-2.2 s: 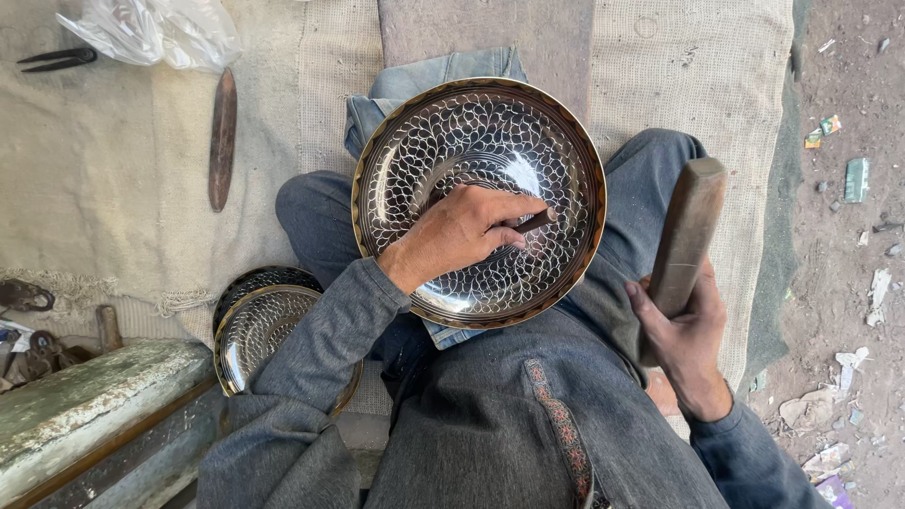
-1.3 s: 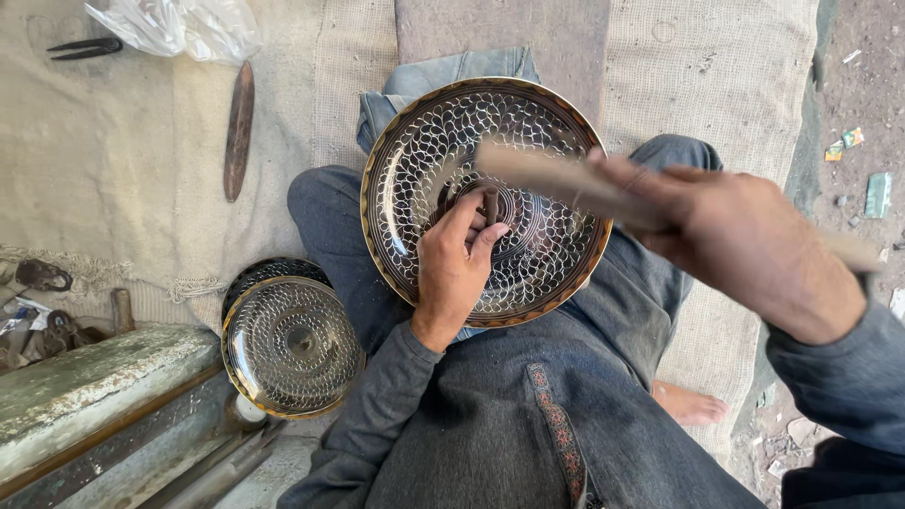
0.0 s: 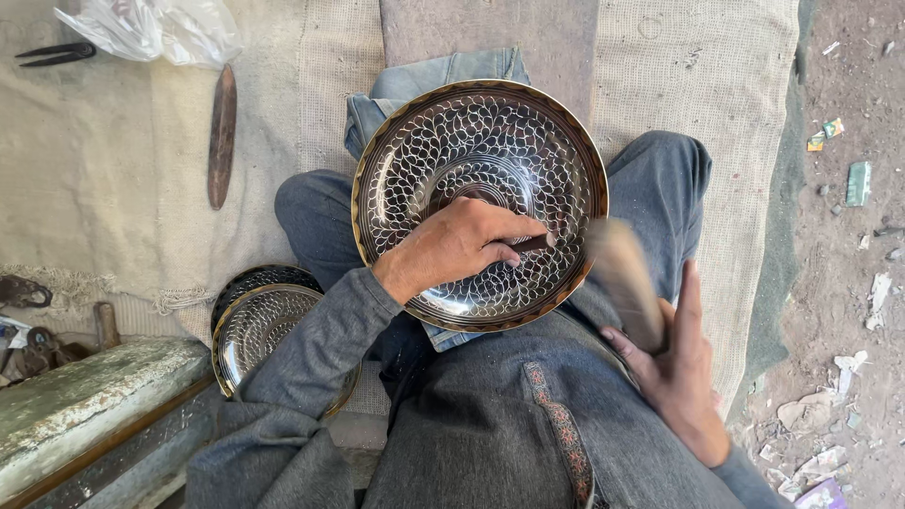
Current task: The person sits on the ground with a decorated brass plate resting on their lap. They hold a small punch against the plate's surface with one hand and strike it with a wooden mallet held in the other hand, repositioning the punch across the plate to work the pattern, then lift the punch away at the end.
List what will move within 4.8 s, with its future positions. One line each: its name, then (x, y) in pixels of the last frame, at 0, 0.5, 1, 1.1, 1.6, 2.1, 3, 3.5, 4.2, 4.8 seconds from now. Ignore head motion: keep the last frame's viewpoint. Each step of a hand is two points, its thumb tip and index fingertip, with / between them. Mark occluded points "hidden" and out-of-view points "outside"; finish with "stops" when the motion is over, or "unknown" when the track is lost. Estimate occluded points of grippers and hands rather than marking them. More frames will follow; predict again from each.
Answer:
small metal punch: (530, 243) (533, 266) (530, 240) (531, 242) (511, 219) (472, 214) (422, 206) (462, 242) (491, 199) (525, 213)
wooden mallet stick: (643, 311) (647, 331) (634, 301) (645, 300) (653, 241) (652, 202) (615, 233) (605, 120) (635, 165) (659, 234)
left hand: (522, 264)/(551, 237) (518, 269)/(552, 258) (516, 249)/(550, 236) (517, 252)/(548, 232) (507, 241)/(517, 202) (490, 225)/(473, 208) (443, 214)/(419, 193) (489, 250)/(469, 229) (507, 219)/(490, 183) (529, 235)/(533, 192)
right hand: (606, 333)/(698, 264) (598, 339)/(648, 296) (604, 324)/(650, 267) (611, 320)/(666, 263) (624, 273)/(664, 192) (605, 237)/(554, 172) (592, 266)/(610, 191) (596, 172)/(615, 97) (625, 216)/(630, 122) (647, 274)/(654, 193)

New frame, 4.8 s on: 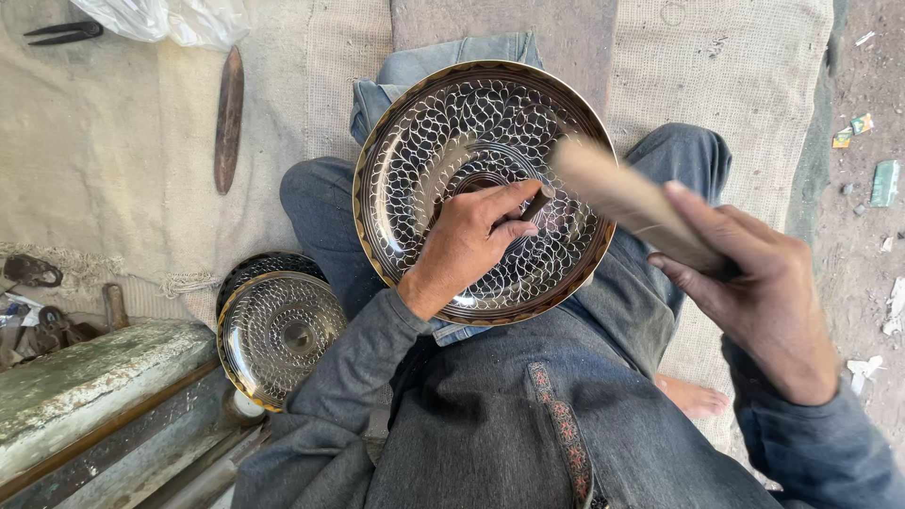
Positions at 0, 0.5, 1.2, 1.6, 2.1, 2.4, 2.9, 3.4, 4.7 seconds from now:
small metal punch: (533, 206) (557, 232) (551, 213) (545, 210) (508, 197) (488, 205) (482, 203) (510, 206) (545, 228)
wooden mallet stick: (672, 233) (667, 294) (680, 265) (683, 238) (676, 188) (677, 190) (668, 168) (661, 191) (648, 299)
left hand: (537, 230)/(542, 185) (548, 253)/(580, 221) (542, 237)/(568, 198) (543, 233)/(561, 196) (520, 217)/(514, 179) (506, 215)/(488, 193) (503, 221)/(479, 195) (521, 224)/(513, 189) (544, 246)/(570, 217)
right hand: (657, 274)/(668, 190) (642, 312)/(690, 257) (639, 292)/(701, 226) (643, 267)/(677, 195) (646, 216)/(626, 140) (620, 217)/(578, 150) (616, 213)/(569, 123) (646, 230)/(637, 129) (617, 319)/(668, 268)

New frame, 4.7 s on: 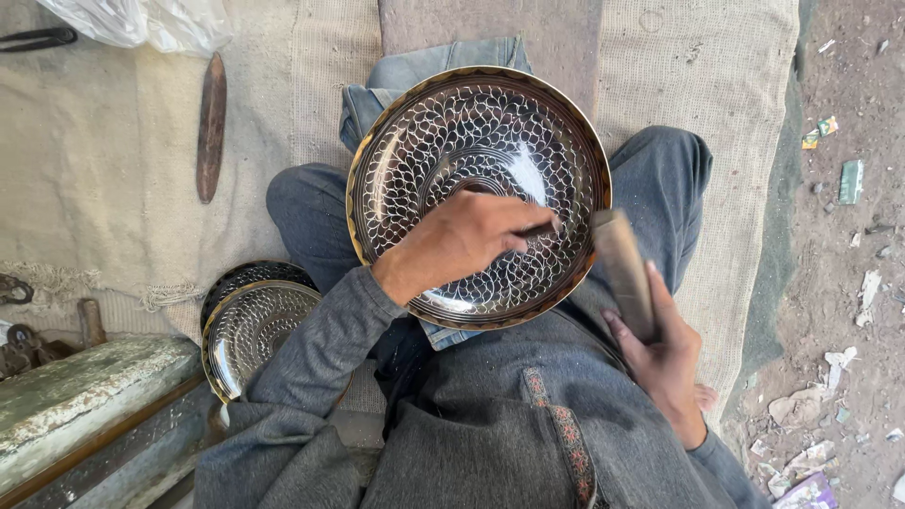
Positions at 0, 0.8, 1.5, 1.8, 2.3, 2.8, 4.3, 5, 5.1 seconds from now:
small metal punch: (536, 229) (526, 223) (513, 210) (492, 201) (462, 210) (446, 236) (421, 203) (483, 196) (486, 196)
wooden mallet stick: (636, 297) (630, 275) (653, 245) (648, 198) (605, 172) (658, 201) (653, 248) (637, 167) (633, 174)
left hand: (535, 247)/(560, 218) (521, 243)/(546, 207) (514, 235)/(522, 197) (503, 226)/(494, 186) (482, 225)/(458, 198) (475, 231)/(453, 236) (446, 215)/(428, 193) (499, 215)/(485, 181) (501, 216)/(486, 181)
right hand: (607, 318)/(655, 266) (620, 292)/(654, 242) (629, 275)/(630, 208) (628, 232)/(637, 147) (574, 219)/(539, 127) (593, 221)/(508, 175) (601, 254)/(618, 249) (610, 209)/(632, 113) (613, 211)/(608, 127)

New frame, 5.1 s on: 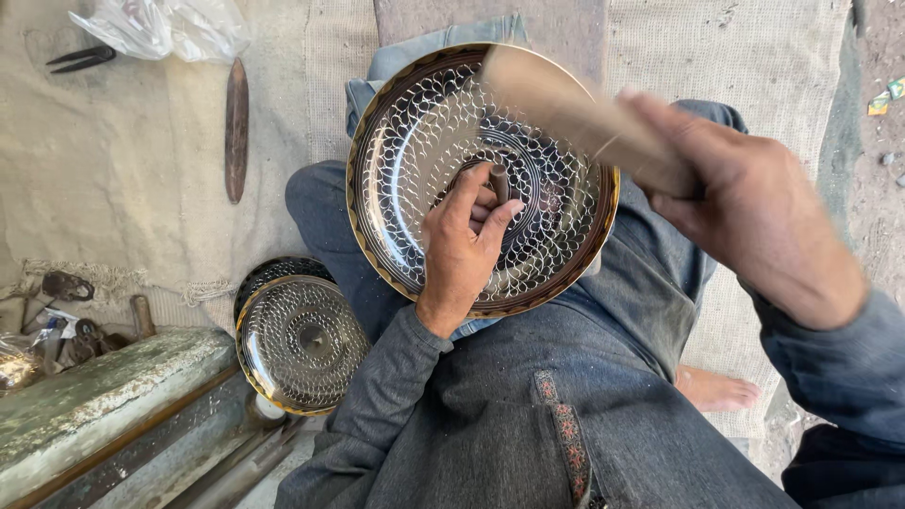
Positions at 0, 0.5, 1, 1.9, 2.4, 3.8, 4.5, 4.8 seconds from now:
small metal punch: (501, 185) (531, 199) (566, 225) (550, 207) (524, 191) (500, 196) (544, 215) (554, 234)
wooden mallet stick: (651, 156) (680, 230) (688, 279) (686, 243) (692, 190) (680, 183) (685, 274) (709, 295)
left hand: (517, 205)/(499, 170) (540, 219)/(545, 180) (555, 241)/(587, 212) (546, 230)/(570, 190) (532, 214)/(532, 171) (516, 216)/(502, 182) (537, 242)/(557, 205) (542, 252)/(571, 220)
right hand: (630, 196)/(621, 106) (660, 261)/(665, 172) (654, 308)/(702, 254) (661, 272)/(695, 208) (665, 243)/(683, 149) (652, 230)/(641, 135) (652, 306)/(687, 238) (655, 318)/(695, 283)

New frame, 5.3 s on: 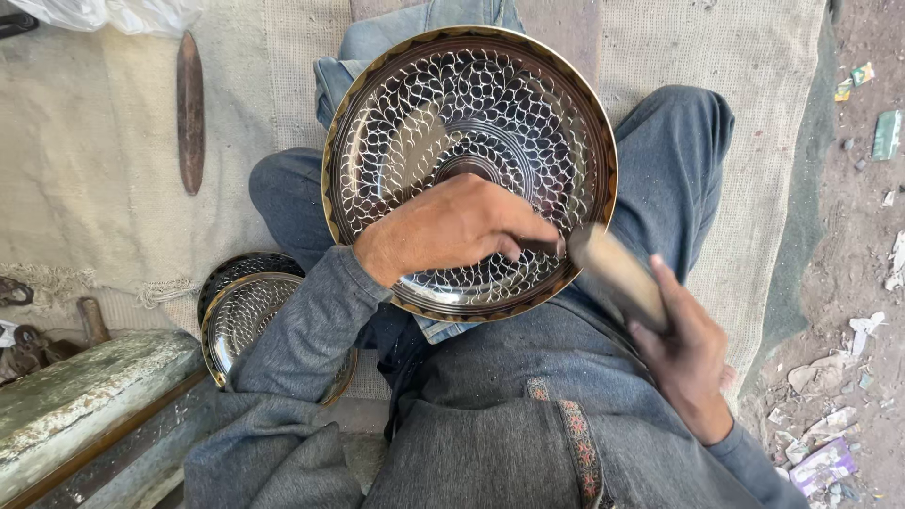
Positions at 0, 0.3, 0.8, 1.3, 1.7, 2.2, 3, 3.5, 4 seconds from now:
small metal punch: (540, 245) (530, 210) (526, 205) (457, 169) (380, 220) (480, 138) (552, 135) (506, 104) (461, 121)
wooden mallet stick: (643, 297) (671, 274) (677, 235) (646, 227) (621, 217) (652, 164) (705, 194) (709, 85) (682, 84)
left hand: (527, 245)/(557, 240) (524, 230)/(550, 193) (523, 230)/(544, 190) (467, 198)/(461, 154) (408, 224)/(386, 204) (491, 168)/(485, 121) (538, 159)/(571, 116) (515, 138)/(511, 83) (487, 129)/(468, 120)
right hand: (625, 320)/(658, 264) (633, 295)/(679, 243) (641, 266)/(678, 206) (629, 268)/(651, 179) (587, 255)/(610, 200) (613, 211)/(645, 142) (662, 225)/(721, 160) (677, 158)/(685, 56) (597, 105)/(558, 13)

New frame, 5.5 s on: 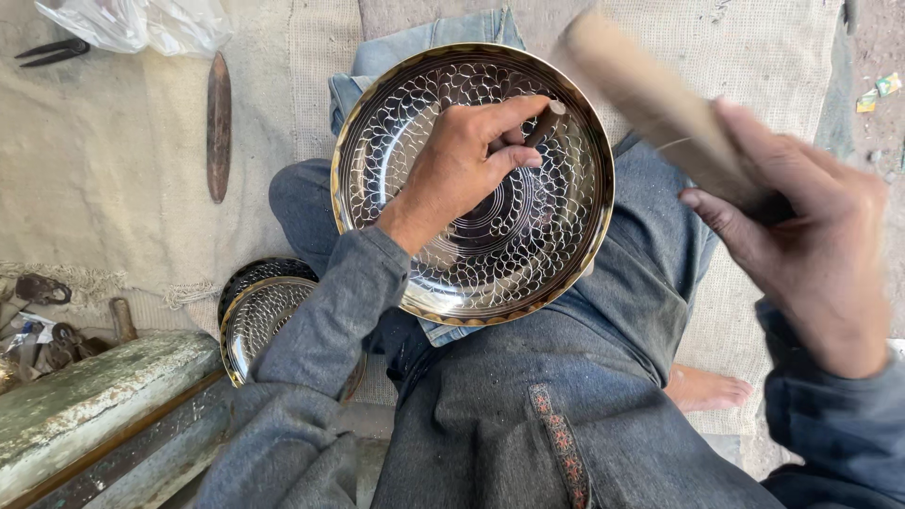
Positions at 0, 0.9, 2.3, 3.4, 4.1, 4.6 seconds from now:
small metal punch: (543, 126) (557, 150) (479, 134) (539, 148) (567, 200) (558, 171)
wooden mallet stick: (714, 156) (690, 251) (643, 71) (709, 183) (689, 290) (683, 259)
left hand: (541, 158)/(554, 102) (545, 178)/(576, 141) (503, 154)/(481, 122) (544, 172)/(554, 121) (549, 202)/(586, 190) (543, 192)/(577, 153)
right hand: (681, 214)/(711, 106) (650, 279)/(716, 217) (626, 144)/(588, 46) (677, 227)/(687, 134) (633, 304)/(695, 250) (638, 280)/(706, 218)

